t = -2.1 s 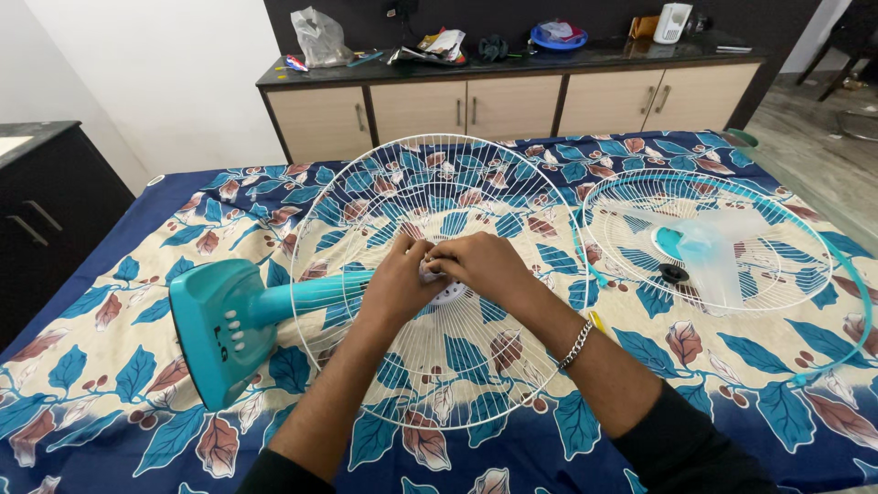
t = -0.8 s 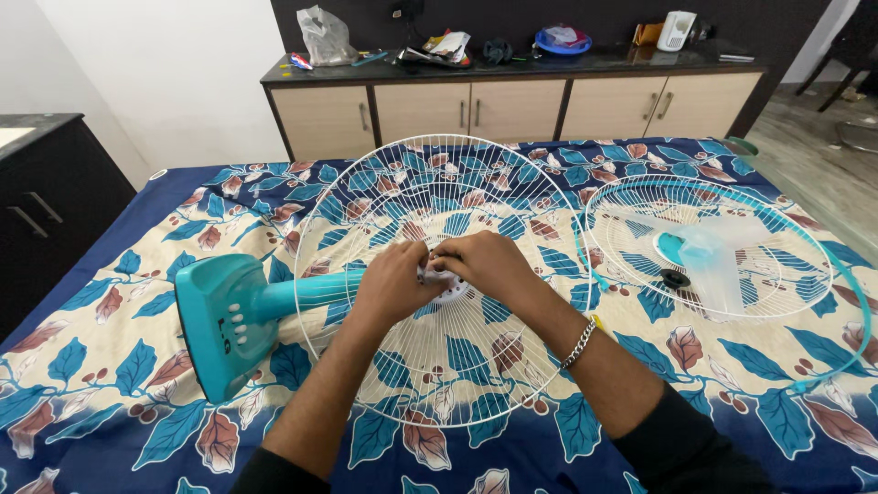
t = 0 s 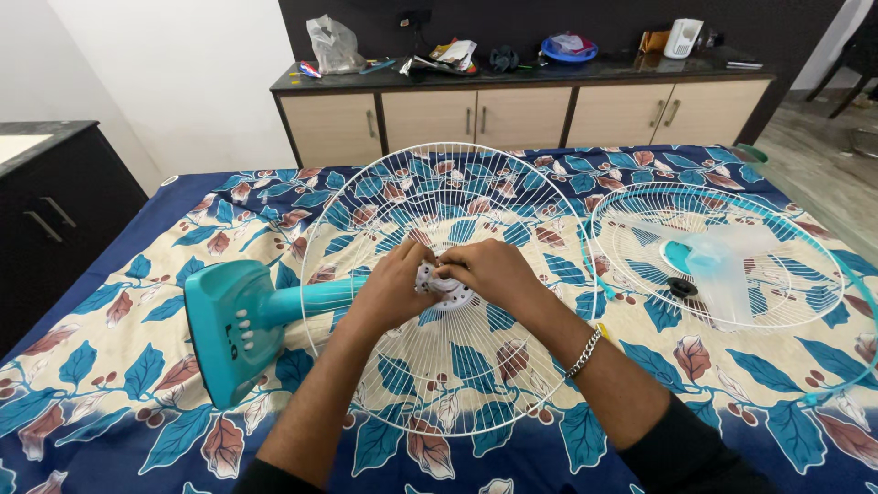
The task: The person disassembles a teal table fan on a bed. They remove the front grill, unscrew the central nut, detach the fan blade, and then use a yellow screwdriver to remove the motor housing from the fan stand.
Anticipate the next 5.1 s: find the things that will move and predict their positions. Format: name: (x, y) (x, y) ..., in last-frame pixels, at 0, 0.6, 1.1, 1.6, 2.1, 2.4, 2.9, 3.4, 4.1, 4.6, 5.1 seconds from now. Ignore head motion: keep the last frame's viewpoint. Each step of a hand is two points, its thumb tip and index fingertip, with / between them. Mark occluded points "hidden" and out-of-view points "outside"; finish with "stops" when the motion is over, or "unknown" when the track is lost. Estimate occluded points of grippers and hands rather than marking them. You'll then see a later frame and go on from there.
left hand: (443, 302)/(432, 262) (464, 296)/(427, 266) (447, 294)/(450, 249) (454, 304)/(441, 260) (465, 293)/(437, 257) (447, 301)/(438, 250) (447, 301)/(445, 251) (461, 287)/(427, 259) (461, 285)/(438, 256) (451, 299)/(454, 242) (454, 301)/(427, 270)

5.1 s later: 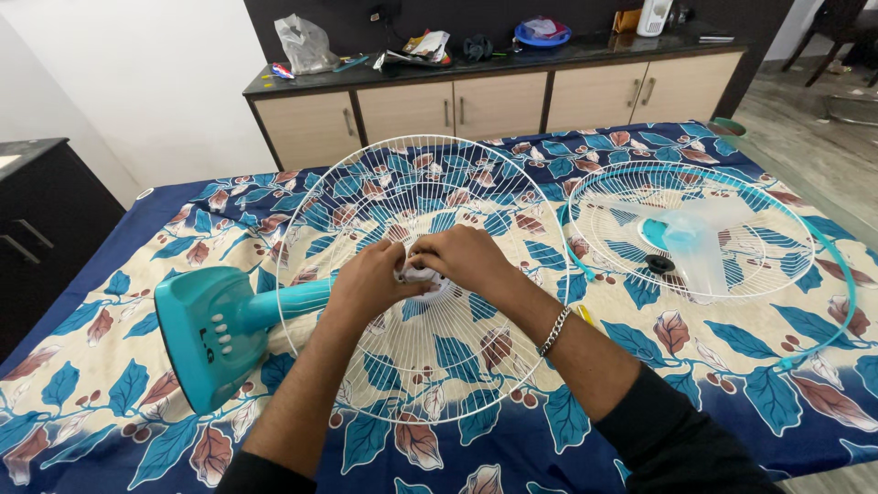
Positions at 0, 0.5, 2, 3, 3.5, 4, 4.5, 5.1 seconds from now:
white plastic lock nut: (416, 273) (415, 270) (417, 271) (410, 264) (413, 254) (415, 254) (443, 221) (646, 254)
left hand: (431, 296)/(403, 267) (436, 283)/(417, 250) (423, 291)/(423, 243) (419, 278)/(413, 250) (408, 257)/(407, 235) (416, 267)/(401, 231) (421, 259)/(420, 251) (419, 258)/(417, 247)
right hand: (413, 262)/(417, 256) (414, 263)/(414, 259) (413, 263)/(413, 258) (409, 265)/(410, 256) (408, 259)/(406, 251) (405, 257)/(399, 243) (444, 216)/(435, 203) (642, 251)/(649, 237)

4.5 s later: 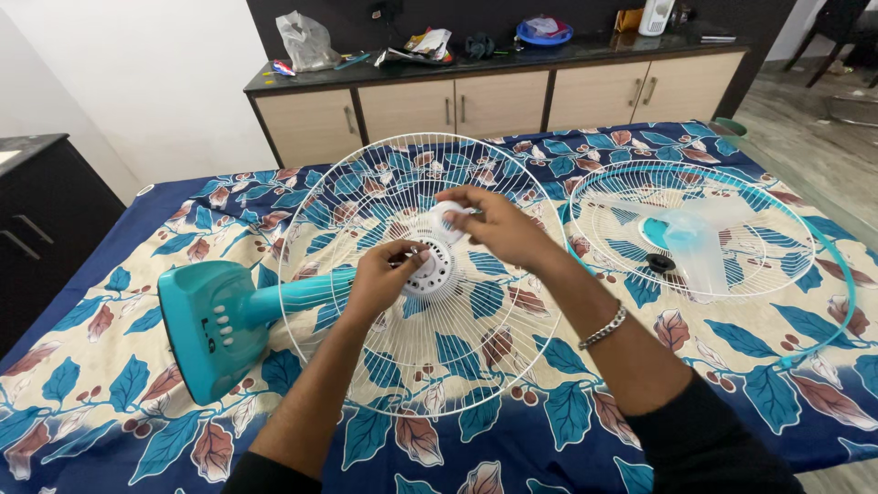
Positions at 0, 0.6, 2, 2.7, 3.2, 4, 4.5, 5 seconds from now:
white plastic lock nut: (447, 221) (649, 255) (636, 264) stops
white rear fan grill: (425, 272) (425, 272) (425, 272) (419, 265) (419, 262) (423, 253) (416, 233) (413, 238)
teal fan stand with motor: (262, 305) (262, 305) (267, 304) (268, 302) (267, 298) (263, 306) (266, 292) (278, 292)
left hand: (424, 259)/(423, 250) (422, 258)/(420, 246) (413, 251)/(406, 243) (332, 265)/(303, 241) (297, 299)/(299, 283) (289, 281)/(310, 269) (279, 266)/(307, 254) (388, 284)/(372, 246)
right hand: (448, 215)/(438, 202) (645, 252)/(652, 238) (462, 238)/(456, 219) (419, 251)/(404, 238) (415, 241)/(404, 234) (395, 304)/(401, 276) (452, 330)/(443, 316) (461, 335)/(458, 333)

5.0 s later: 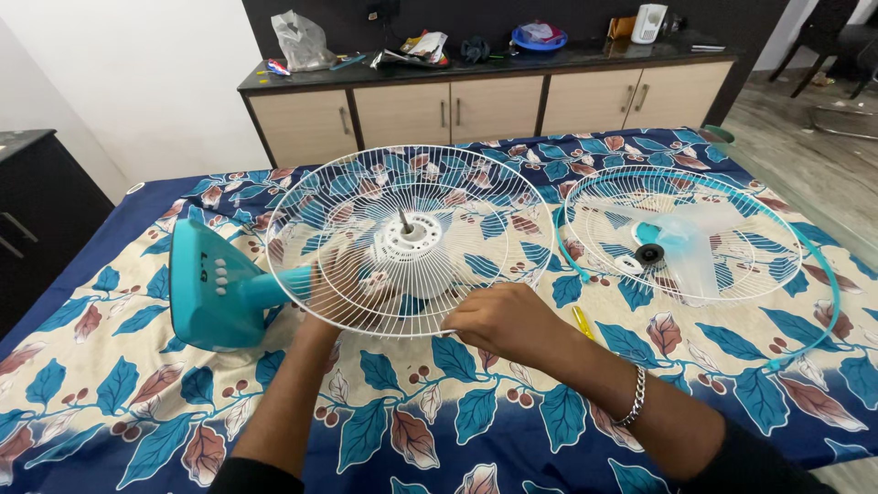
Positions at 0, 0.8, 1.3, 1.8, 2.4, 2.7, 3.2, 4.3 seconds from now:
white rear fan grill: (410, 235) (411, 252) (408, 256) (403, 203) (568, 102) (669, 167) (702, 212) (668, 221)
teal fan stand with motor: (272, 288) (271, 296) (269, 295) (270, 294) (279, 306) (282, 306) (280, 308) (269, 317)
left hand: (383, 281)/(367, 243) (399, 284)/(384, 248) (397, 284)/(384, 249) (405, 275)/(395, 240) (434, 268)/(439, 239) (432, 267)/(438, 239) (430, 267)/(437, 238) (446, 307)/(432, 252)
right hand: (456, 332)/(453, 329) (478, 366)/(463, 362) (470, 374)/(455, 369) (471, 347)/(456, 346) (578, 254)/(570, 245) (644, 242)/(645, 230) (668, 272)/(665, 263) (443, 325)/(446, 251)

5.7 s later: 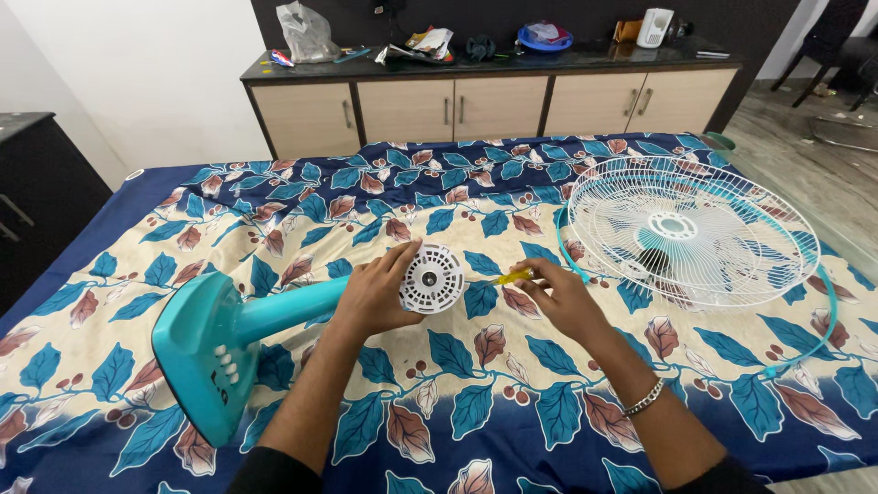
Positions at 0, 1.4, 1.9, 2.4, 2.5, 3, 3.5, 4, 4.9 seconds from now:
yellow screwdriver: (510, 277) (449, 260) (432, 266) hidden hidden hidden hidden hidden (425, 258)
right hand: (521, 284)/(519, 269) (455, 272)/(460, 249) (432, 275)/(428, 252) (423, 280)/(400, 258) (423, 281)/(396, 262) (425, 280)/(415, 261) (418, 287)/(402, 264) (421, 283)/(407, 261) (413, 271)/(404, 247)

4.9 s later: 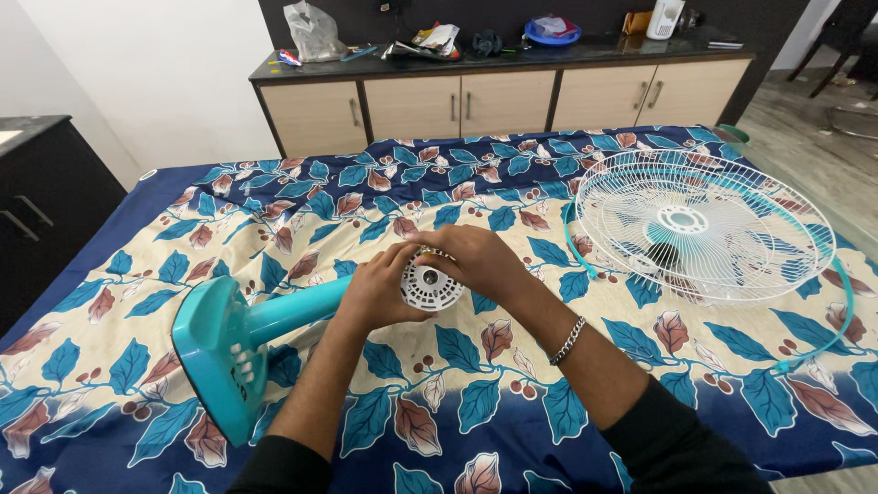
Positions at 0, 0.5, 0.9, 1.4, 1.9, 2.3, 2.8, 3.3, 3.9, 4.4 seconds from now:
right hand: (420, 265)/(411, 241) (430, 265)/(418, 244) (421, 283)/(415, 264) (431, 279)/(420, 267) (438, 275)/(425, 251) (435, 268)/(414, 249) (425, 283)/(396, 274) (425, 293)/(409, 275) (434, 287)/(420, 270) (423, 298)/(407, 281)

